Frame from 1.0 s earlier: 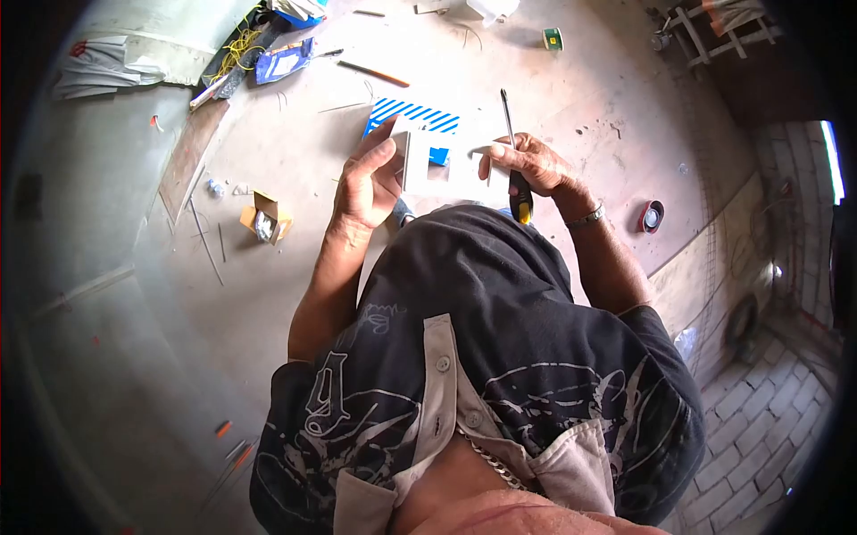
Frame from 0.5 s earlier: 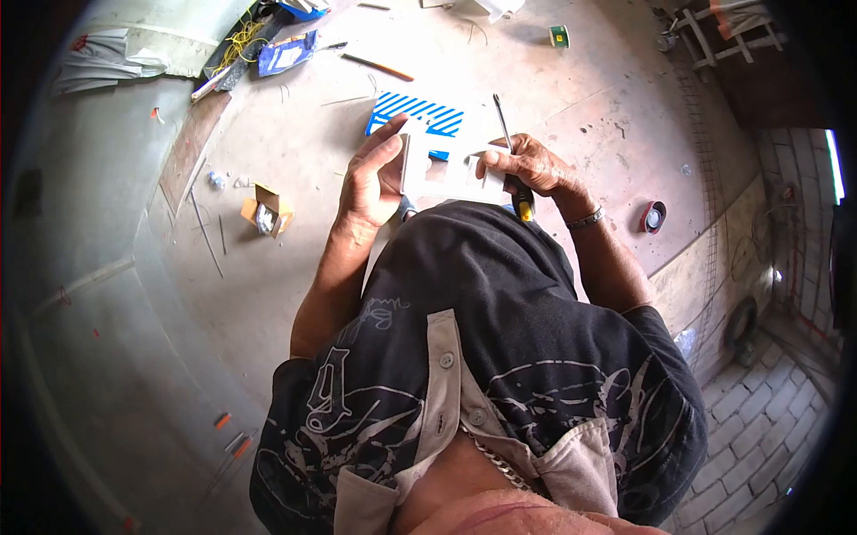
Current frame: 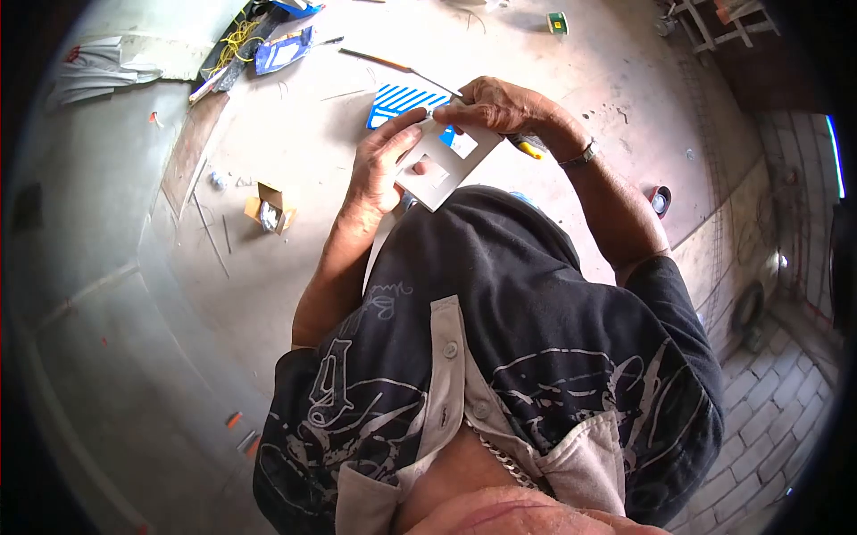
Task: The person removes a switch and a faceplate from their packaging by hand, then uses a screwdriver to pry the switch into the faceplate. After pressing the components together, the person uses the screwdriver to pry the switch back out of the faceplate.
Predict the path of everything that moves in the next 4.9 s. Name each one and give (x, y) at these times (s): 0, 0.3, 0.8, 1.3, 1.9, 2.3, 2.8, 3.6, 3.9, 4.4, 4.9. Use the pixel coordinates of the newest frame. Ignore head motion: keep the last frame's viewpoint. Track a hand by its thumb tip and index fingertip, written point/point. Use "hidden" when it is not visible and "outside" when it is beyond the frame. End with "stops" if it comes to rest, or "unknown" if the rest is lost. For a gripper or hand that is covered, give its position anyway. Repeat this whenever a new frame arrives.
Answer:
white faceplate with two openings: (445, 158) (384, 160) (398, 119) (419, 123) (419, 131) (419, 132) (417, 137) (417, 141) (422, 131) (419, 136) (409, 145)
screwdriver with black and yellow handle: (482, 112) (472, 139) (458, 129) (487, 127) (488, 134) (489, 133) (487, 134) (478, 138) (487, 134) (483, 138) (462, 142)
left hand: (415, 130)/(426, 113) (361, 146)/(367, 128) (352, 129)/(368, 106) (373, 134)/(386, 116) (376, 131)/(398, 110) (379, 128)/(399, 106) (356, 128)/(398, 108) (364, 117)/(397, 100) (381, 126)/(405, 108) (379, 130)/(403, 107) (362, 101)/(396, 93)
right hand: (433, 117)/(456, 127) (434, 133)/(440, 142) (420, 125)/(430, 135) (451, 125)/(448, 125) (451, 135)/(450, 138) (453, 130)/(454, 138) (449, 134)/(453, 139) (446, 131)/(449, 139) (453, 124)/(455, 139) (449, 131)/(453, 144) (428, 138)/(440, 151)

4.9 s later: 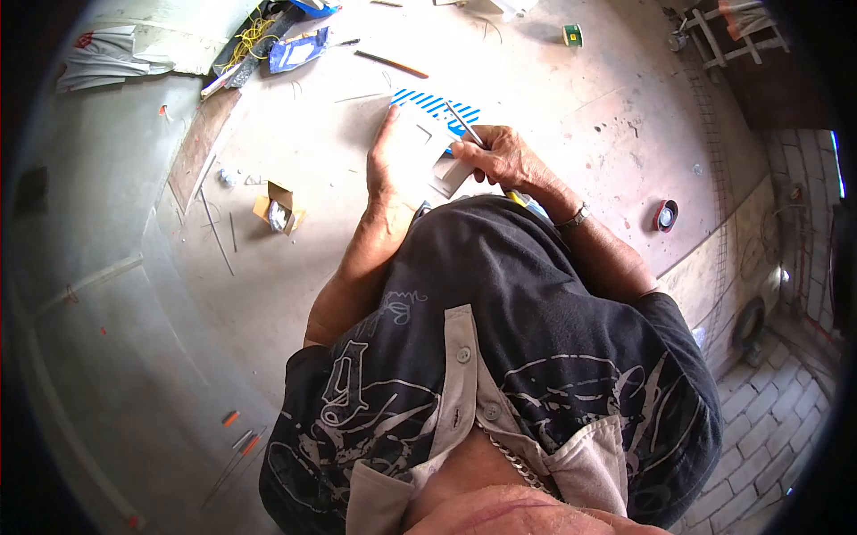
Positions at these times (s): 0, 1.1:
white faceplate with two openings: (433, 152) (426, 169)
screwdriver with black and yellow handle: (485, 152) (466, 155)
small white switch module: (416, 139) (412, 159)
left hand: (390, 107)/(422, 101) (378, 135)/(417, 125)
right hand: (453, 147)/(462, 160) (430, 159)/(444, 162)

